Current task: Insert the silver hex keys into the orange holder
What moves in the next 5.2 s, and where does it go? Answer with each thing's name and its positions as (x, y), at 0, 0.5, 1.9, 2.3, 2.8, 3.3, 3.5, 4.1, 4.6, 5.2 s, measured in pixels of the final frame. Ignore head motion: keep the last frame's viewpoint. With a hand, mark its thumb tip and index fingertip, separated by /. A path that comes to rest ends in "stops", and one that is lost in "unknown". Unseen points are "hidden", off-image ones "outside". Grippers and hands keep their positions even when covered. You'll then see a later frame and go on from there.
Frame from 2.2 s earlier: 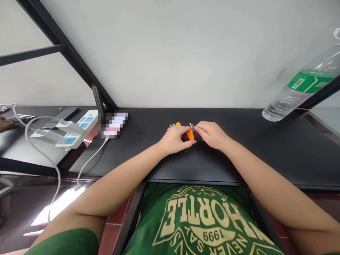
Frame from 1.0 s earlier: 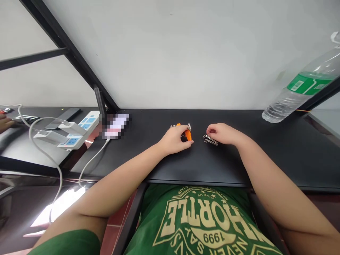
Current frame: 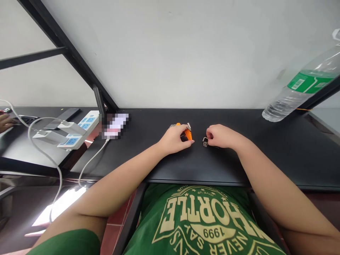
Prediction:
silver hex key: (205, 139) (196, 129) hidden hidden hidden hidden hidden hidden hidden hidden
silver hex key: hidden hidden hidden (205, 142) (201, 133) (197, 130) (196, 131) (192, 132) hidden hidden
right hand: (211, 142)/(211, 141) (197, 130)/(199, 129) (205, 136)/(206, 138) (208, 142)/(208, 144) (200, 129)/(200, 127) (200, 128)/(201, 129) (199, 129)/(201, 131) (192, 133)/(195, 137) (210, 141)/(210, 141) (213, 144)/(213, 146)

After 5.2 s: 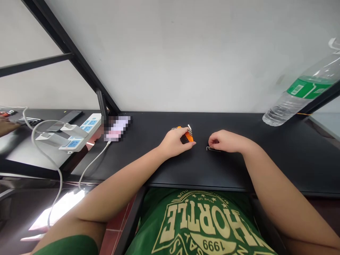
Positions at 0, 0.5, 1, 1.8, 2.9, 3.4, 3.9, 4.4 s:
silver hex key: hidden (208, 146) (196, 136) (196, 137) (195, 140) hidden hidden hidden
silver hex key: hidden hidden hidden hidden hidden (210, 148) (205, 139) (195, 137)
right hand: (214, 148)/(214, 150) (215, 147)/(214, 147) (198, 134)/(199, 134) (197, 135)/(199, 136) (196, 140)/(201, 148) (214, 150)/(213, 150) (207, 142)/(207, 140) (200, 134)/(199, 132)

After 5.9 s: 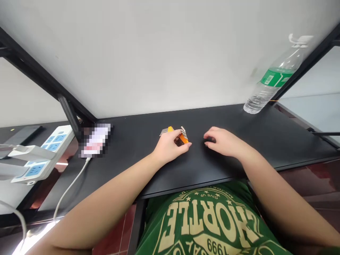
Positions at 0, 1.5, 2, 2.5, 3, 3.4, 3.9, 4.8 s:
orange hex key holder: (184, 139) (184, 141) (185, 141) (185, 143) (186, 143) (189, 141) (197, 129) (201, 122)
orange hex key holder: (171, 130) (171, 130) (171, 130) (171, 130) (171, 130) (171, 130) (170, 132) (185, 134)
bunch of silver hex keys: (164, 132) (164, 132) (164, 132) (164, 132) (164, 132) (164, 132) (172, 133) (189, 137)
left hand: (190, 145)/(184, 142) (188, 148)/(184, 145) (190, 148)/(186, 145) (189, 148)/(182, 147) (188, 148)/(186, 144) (190, 149)/(189, 145) (169, 136)/(172, 127) (186, 139)/(186, 127)
right hand: (206, 143)/(204, 141) (195, 139)/(193, 141) (194, 139)/(194, 141) (194, 146)/(192, 151) (191, 146)/(192, 153) (188, 146)/(189, 144) (197, 130)/(199, 131) (182, 123)/(183, 133)

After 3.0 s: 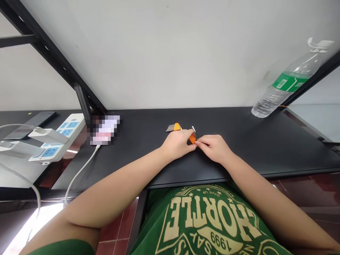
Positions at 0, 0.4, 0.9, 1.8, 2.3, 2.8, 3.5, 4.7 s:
orange hex key holder: (192, 139) (195, 137) (204, 127) (209, 120) stops
orange hex key holder: (177, 127) (177, 127) (177, 127) (192, 130) (192, 130) (191, 131) (183, 129) (180, 125)
bunch of silver hex keys: (171, 128) (171, 128) (179, 130) (196, 133) (196, 132) (195, 131) (198, 127) (191, 137)
left hand: (195, 144)/(192, 140) (196, 145)/(196, 141) (176, 131)/(179, 122) (193, 135)/(194, 123) (193, 135)/(193, 125) (191, 136)/(192, 125) (183, 134)/(186, 124) (181, 131)/(181, 121)
right hand: (198, 142)/(198, 149) (194, 142)/(195, 140) (203, 128)/(206, 129) (191, 119)/(190, 129) (190, 119)/(191, 129) (190, 119)/(192, 130) (199, 115)/(205, 126) (199, 134)/(200, 137)

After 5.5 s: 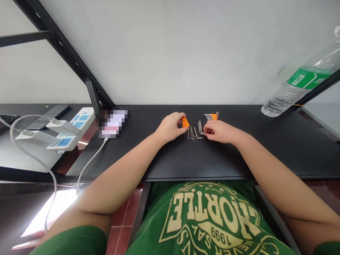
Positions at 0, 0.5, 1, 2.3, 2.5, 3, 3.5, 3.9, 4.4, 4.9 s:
orange hex key holder: (185, 123) (185, 124) (191, 128) (188, 124) (190, 124) (189, 121) (189, 122) (189, 122) (189, 123) (192, 126)
large silver hex key: (201, 128) (205, 127) (204, 121) (201, 118) (203, 117) (194, 125) (194, 127) (195, 127) (195, 128) hidden
silver hex key: hidden hidden hidden hidden hidden hidden (200, 129) (206, 124) (210, 120) (203, 123)
left hand: (186, 129)/(186, 118) (186, 130)/(188, 119) (193, 137)/(195, 125) (192, 130)/(188, 118) (192, 130)/(188, 119) (190, 128)/(191, 113) (189, 127)/(192, 115) (191, 128)/(192, 116) (191, 130)/(193, 118) (193, 132)/(195, 120)
right hand: (208, 135)/(207, 135) (211, 134)/(213, 133) (212, 116)/(211, 118) (211, 113)/(211, 116) (210, 117)/(210, 119) (198, 129)/(194, 130) (203, 131)/(202, 133) (205, 126)/(206, 123) (218, 114)/(219, 113) (212, 118)/(212, 116)

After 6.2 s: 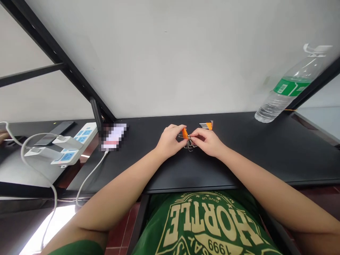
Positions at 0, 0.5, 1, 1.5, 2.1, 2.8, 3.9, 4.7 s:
orange hex key holder: (185, 133) (180, 130) (181, 131) (184, 135) (184, 136) (186, 139) (178, 131) (183, 137)
silver hex key: hidden hidden (198, 144) (193, 138) (192, 138) (189, 141) hidden hidden
left hand: (185, 139)/(187, 128) (182, 137)/(184, 125) (181, 138)/(184, 125) (184, 142)/(188, 131) (184, 143)/(188, 132) (186, 144)/(190, 136) (180, 137)/(182, 125) (183, 143)/(188, 132)
right hand: (191, 138)/(190, 139) (197, 141)/(193, 140) (201, 145)/(202, 146) (199, 143)/(201, 144) (199, 141)/(200, 145) (193, 142)/(191, 146) (204, 147)/(205, 148) (198, 140)/(202, 143)

